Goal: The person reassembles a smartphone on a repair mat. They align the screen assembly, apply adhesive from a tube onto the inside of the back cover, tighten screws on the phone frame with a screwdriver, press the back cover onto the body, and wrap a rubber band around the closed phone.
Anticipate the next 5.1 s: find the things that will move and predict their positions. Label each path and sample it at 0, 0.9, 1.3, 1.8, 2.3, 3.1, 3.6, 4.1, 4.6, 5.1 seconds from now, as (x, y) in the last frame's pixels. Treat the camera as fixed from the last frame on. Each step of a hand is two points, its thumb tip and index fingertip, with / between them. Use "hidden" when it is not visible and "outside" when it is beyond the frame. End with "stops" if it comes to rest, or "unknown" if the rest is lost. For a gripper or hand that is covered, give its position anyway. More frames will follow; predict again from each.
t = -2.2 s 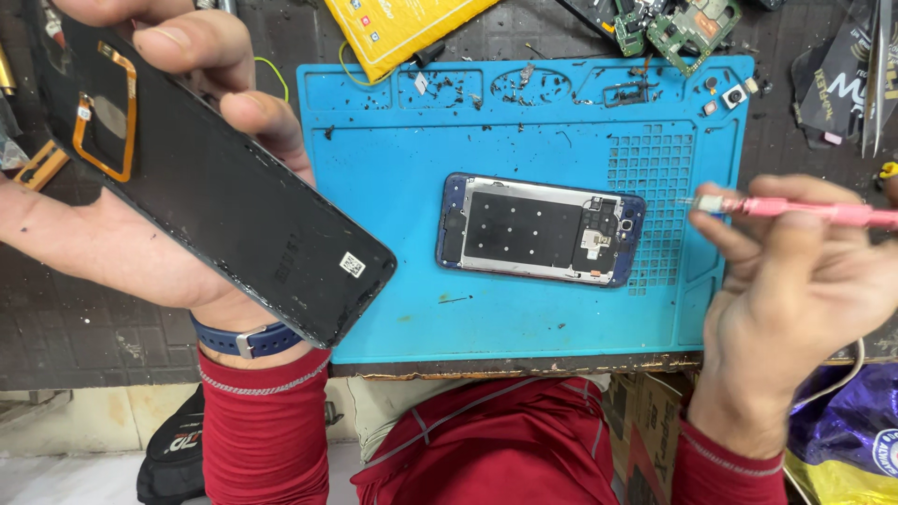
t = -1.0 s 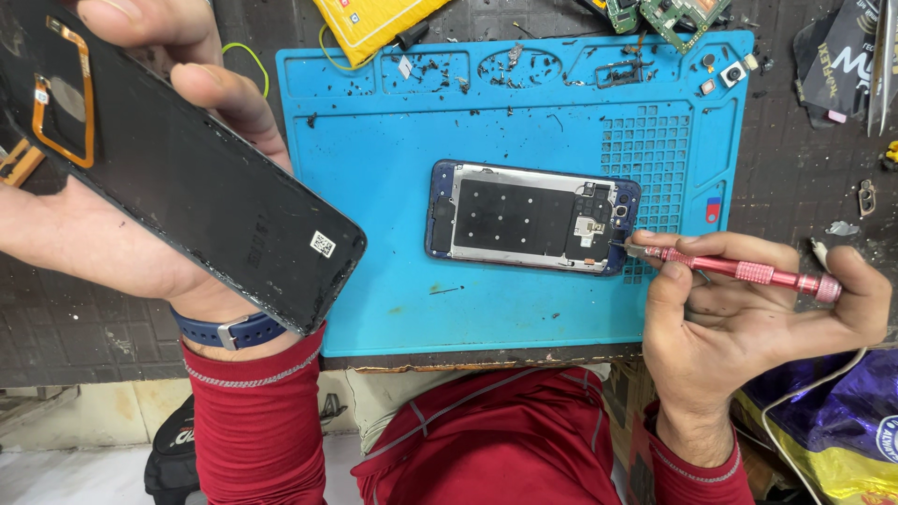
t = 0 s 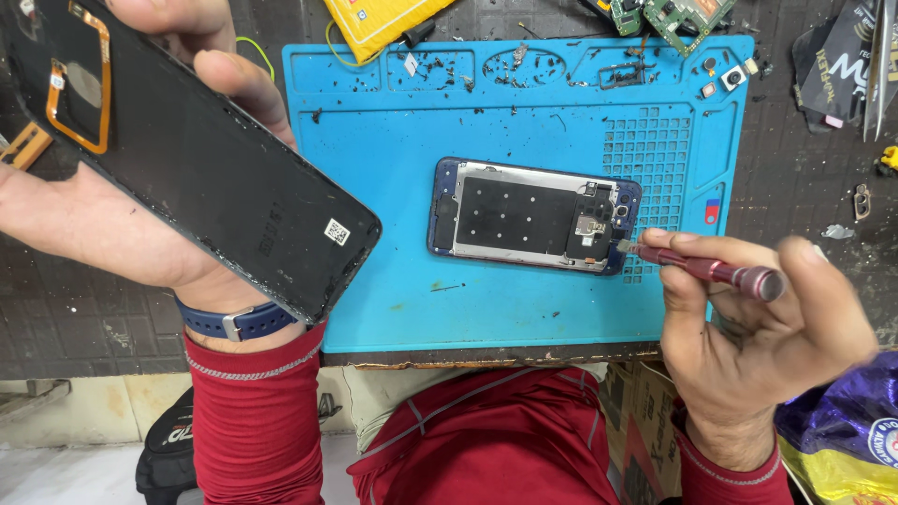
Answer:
pink precision screwdriver: (704, 267) (688, 274) (697, 272) (697, 269) (680, 254) (681, 259) (678, 268) (678, 268) (729, 139) (576, 100)
right hand: (676, 274)/(751, 247) (661, 279)/(764, 298) (657, 274)/(783, 306) (661, 261)/(792, 297) (657, 252)/(767, 267) (642, 261)/(758, 280) (631, 258)/(745, 291) (640, 257)/(745, 282) (662, 166)/(715, 137) (545, 109)/(633, 74)

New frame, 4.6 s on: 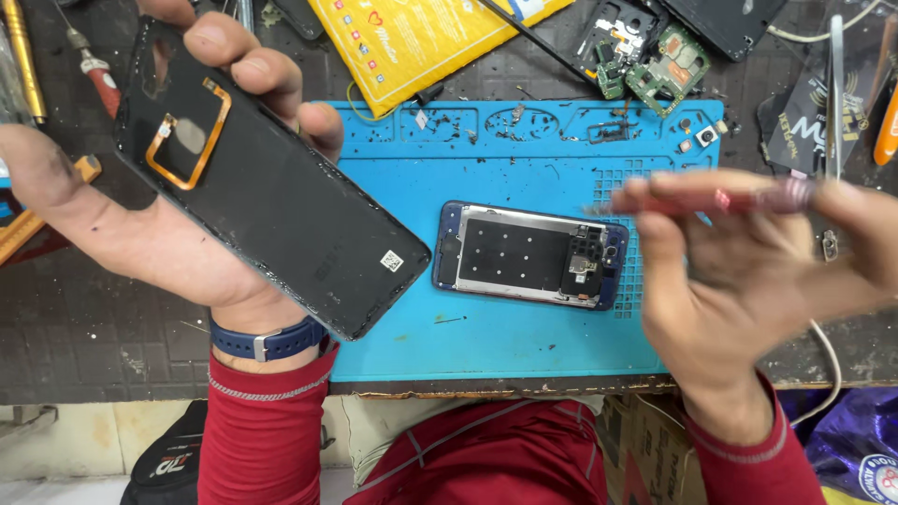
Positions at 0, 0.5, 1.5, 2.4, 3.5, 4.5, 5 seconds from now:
phone back cover with orange flex cable: hidden (272, 190) (416, 236) (402, 223) (298, 148) (306, 164) (413, 218)
pink precision screwdriver: (709, 201) (570, 165) (639, 126) (656, 124) (537, 163) (523, 189) (667, 123)
right hand: (650, 221)/(696, 198) (543, 169)/(618, 150) (608, 133)/(720, 85) (621, 148)/(734, 89) (490, 204)/(567, 96) (478, 222)/(542, 133) (583, 168)/(733, 98)

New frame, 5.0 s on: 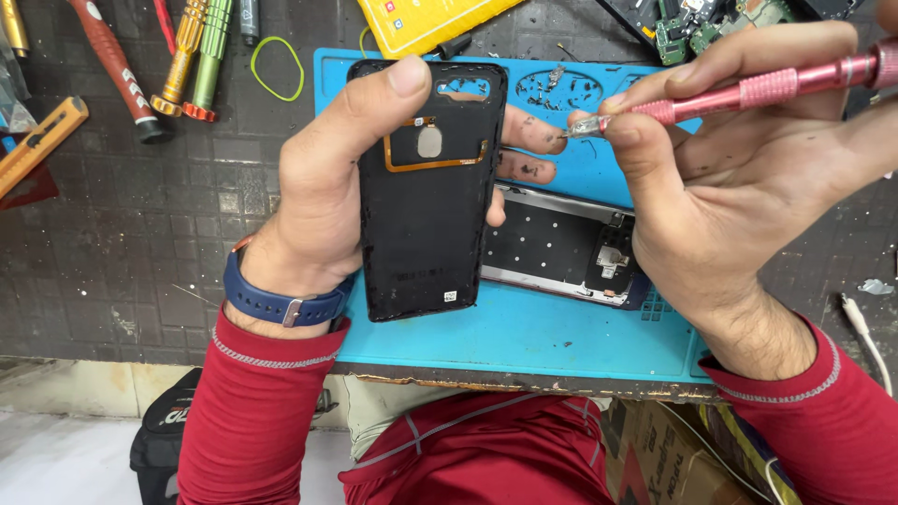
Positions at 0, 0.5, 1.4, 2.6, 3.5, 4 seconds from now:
phone back cover with orange flex cable: (424, 191) (432, 186) (408, 173) (343, 143) (341, 142) (307, 134)
pink precision screwdriver: (737, 95) (734, 98) (727, 122) (557, 184) (518, 227) (466, 250)
left hand: (417, 46)/(524, 113) (424, 49)/(528, 106) (370, 23)/(500, 82) (233, 23)/(405, 32) (222, 24)/(406, 35) (194, 36)/(350, 50)
right hand: (624, 145)/(832, 67) (632, 139)/(847, 61) (614, 142)/(839, 71) (502, 200)/(587, 127) (503, 231)/(428, 217) (464, 281)/(459, 259)

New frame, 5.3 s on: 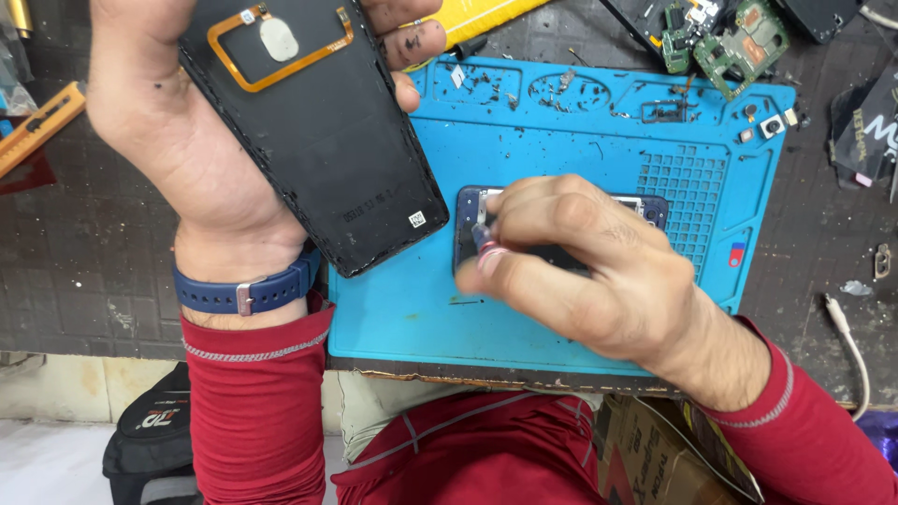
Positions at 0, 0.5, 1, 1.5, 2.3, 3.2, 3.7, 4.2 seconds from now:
phone back cover with orange flex cable: (316, 115) (313, 115) (318, 115) (339, 120) (337, 124) (309, 116) (389, 130) (381, 110)
pink precision screwdriver: (487, 245) (493, 258) (502, 273) (487, 272) (488, 263) outside outside (875, 194)
left hand: (204, 24)/(338, 29) (160, 7)/(339, 28) outside/(355, 58) outside/(392, 37) outside/(379, 43) (34, 33)/(345, 52) outside/(449, 51) (196, 9)/(424, 56)
right hand: (464, 275)/(476, 251) (472, 275)/(491, 264) (479, 293)/(501, 294) (472, 279)/(467, 294) (474, 275)/(479, 284) outside (876, 231)/outside (884, 331)/outside

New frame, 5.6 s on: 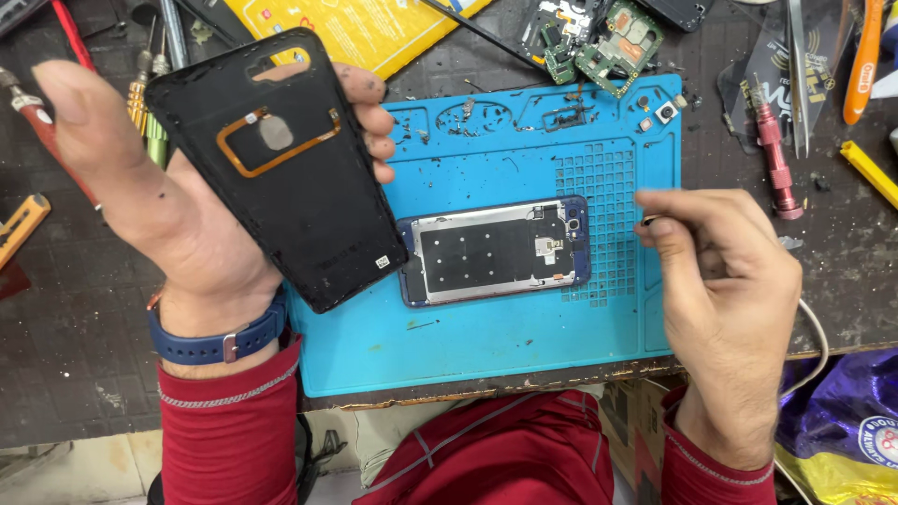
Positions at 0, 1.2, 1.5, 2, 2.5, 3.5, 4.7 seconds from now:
phone back cover with orange flex cable: (283, 173) (449, 265) (462, 271) (479, 270) (476, 256) (471, 256) (494, 188)
small metal camera lens frame: (648, 220) (579, 200) (532, 200) (492, 192) (461, 190) (466, 195) (575, 190)
left hand: (52, 160)/(325, 124) (428, 140)/(518, 193) (472, 186)/(531, 199) (492, 203)/(515, 183) (497, 209)/(505, 181) (498, 203)/(494, 192) (466, 203)/(448, 155)
right hand: (654, 221)/(654, 197) (591, 218)/(600, 209) (572, 204)/(584, 185) (555, 202)/(574, 182) (527, 205)/(538, 191) (528, 187)/(546, 179) (614, 192)/(696, 152)

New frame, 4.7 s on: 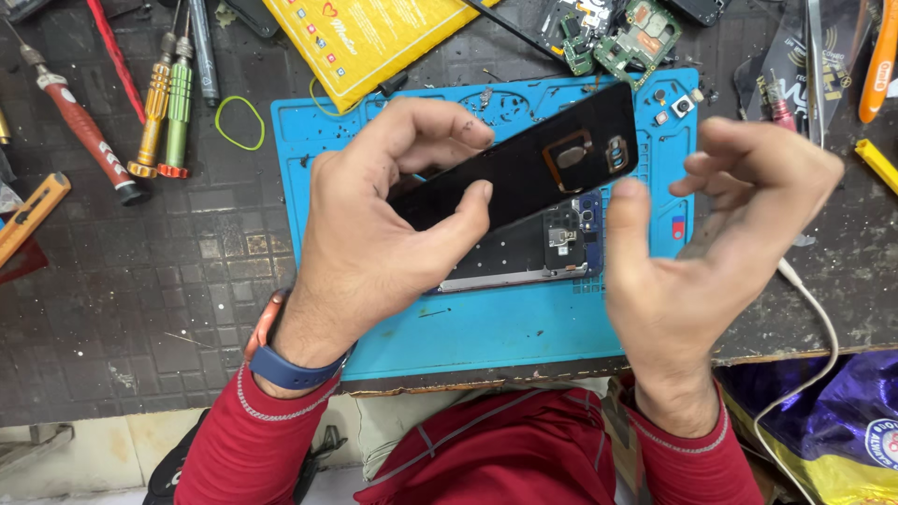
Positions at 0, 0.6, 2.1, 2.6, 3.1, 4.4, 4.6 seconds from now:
phone back cover with orange flex cable: (512, 175) (530, 185) (546, 195) (546, 197) (547, 192) (551, 191) (532, 162)
left hand: (483, 190)/(468, 142) (498, 204)/(512, 181) (516, 214)/(523, 192) (512, 215)/(523, 201) (508, 208)/(517, 194) (518, 216)/(537, 202) (537, 276)/(565, 250)
right hand: (631, 182)/(715, 142) (583, 211)/(595, 207) (570, 211)/(586, 212) (572, 206)/(586, 206) (568, 201)/(583, 204) (593, 199)/(595, 187) (613, 182)/(609, 171)

